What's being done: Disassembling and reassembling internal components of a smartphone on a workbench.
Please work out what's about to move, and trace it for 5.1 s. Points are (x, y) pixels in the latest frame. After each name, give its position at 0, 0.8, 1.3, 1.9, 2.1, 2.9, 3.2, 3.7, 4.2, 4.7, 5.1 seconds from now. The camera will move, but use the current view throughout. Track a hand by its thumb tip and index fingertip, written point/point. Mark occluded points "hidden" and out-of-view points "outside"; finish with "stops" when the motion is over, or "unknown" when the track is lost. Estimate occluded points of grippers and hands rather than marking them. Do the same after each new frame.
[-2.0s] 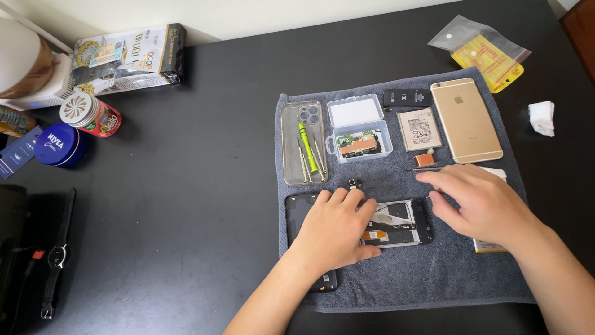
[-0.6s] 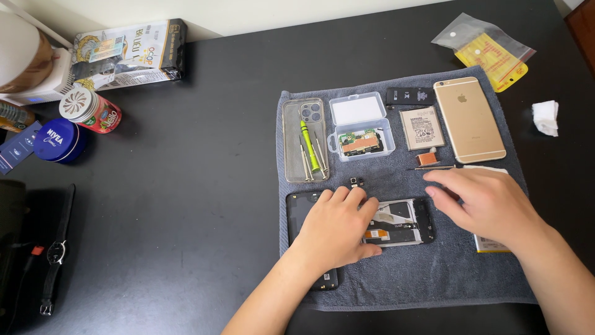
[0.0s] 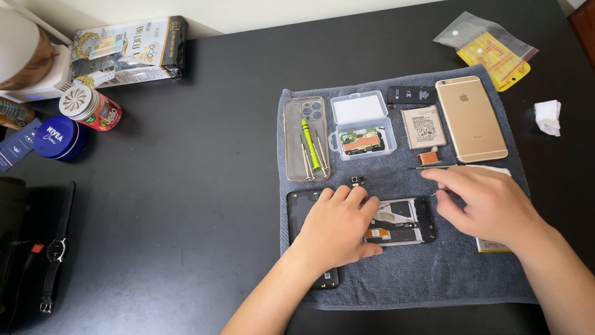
small dark precision screwdriver: (440, 191) (442, 189) (440, 189) (440, 190) (438, 190) (440, 190) (443, 188) (446, 178) (465, 166) stops
left hand: (378, 251)/(372, 205) (378, 251)/(372, 204) (378, 251)/(371, 205) (378, 251)/(371, 205) (378, 251)/(371, 205) (378, 251)/(372, 204) (378, 251)/(372, 205) (386, 211)/(393, 209) (422, 191)/(432, 185) (427, 193)/(435, 184) (429, 192)/(434, 187)
right hand: (444, 191)/(428, 176) (441, 188)/(428, 175) (436, 191)/(429, 178) (442, 188)/(428, 176) (444, 187)/(427, 177) (444, 188)/(428, 176) (440, 190)/(429, 175) (453, 174)/(444, 164) (463, 164)/(455, 152) stops

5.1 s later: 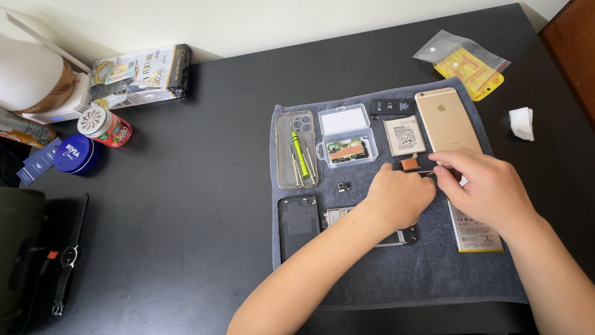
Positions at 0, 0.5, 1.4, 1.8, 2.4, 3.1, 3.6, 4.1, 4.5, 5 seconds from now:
small dark precision screwdriver: (441, 170) (438, 170) (436, 170) (436, 169) (433, 174) (431, 179) (409, 199) stops
left hand: (414, 198)/(420, 193) (414, 198)/(417, 199) (415, 202)/(420, 204) (414, 201)/(419, 200) (354, 148)/(357, 141) (355, 178)/(353, 167) (366, 256)/(360, 205) stops
right hand: (443, 168)/(434, 158) (443, 170)/(433, 159) (443, 168)/(433, 160) (443, 169)/(434, 160) (443, 172)/(435, 163) (439, 178)/(431, 164) (414, 197)/(404, 187) (416, 197)/(404, 185) (413, 195)/(404, 190) (414, 196)/(406, 193)

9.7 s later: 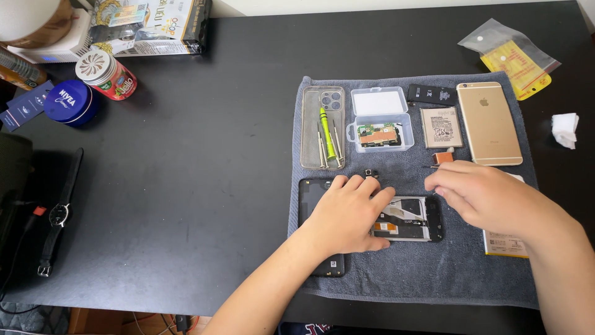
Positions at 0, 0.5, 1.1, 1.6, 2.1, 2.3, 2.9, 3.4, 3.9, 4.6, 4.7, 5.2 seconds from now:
small dark precision screwdriver: (434, 192) (434, 192) (435, 192) (436, 191) (435, 187) (435, 190) (441, 189) (441, 187) (441, 189) (442, 187) stops
right hand: (446, 191)/(430, 191) (441, 192)/(432, 193) (441, 189)/(422, 179) (443, 190)/(424, 183) (433, 187)/(429, 185) (437, 186)/(424, 175) (445, 190)/(423, 175) (441, 189)/(426, 176) (448, 194)/(425, 177) (443, 185)/(428, 175) (444, 187)/(427, 174) (436, 188)/(429, 172)

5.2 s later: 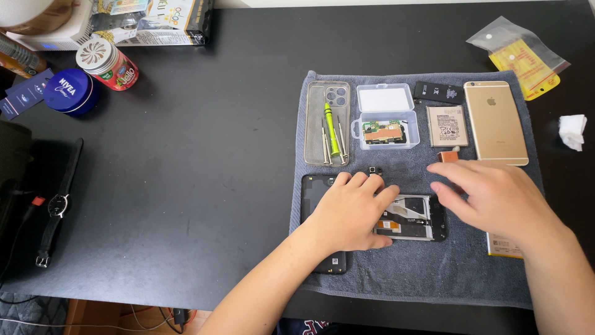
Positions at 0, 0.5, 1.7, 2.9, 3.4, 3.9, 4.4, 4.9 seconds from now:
small dark precision screwdriver: (450, 184) (447, 186) (458, 180) (474, 174) (474, 172) (474, 172) (474, 172) (467, 176)
left hand: (389, 243)/(394, 190) (389, 244)/(393, 190) (403, 214)/(400, 199) (437, 188)/(432, 199) (436, 188)/(432, 198) (433, 190)/(431, 197) (432, 195)/(428, 192) (397, 121)/(393, 124)
right hand: (441, 188)/(434, 171) (447, 193)/(431, 173) (467, 183)/(448, 163) (478, 175)/(453, 159) stops

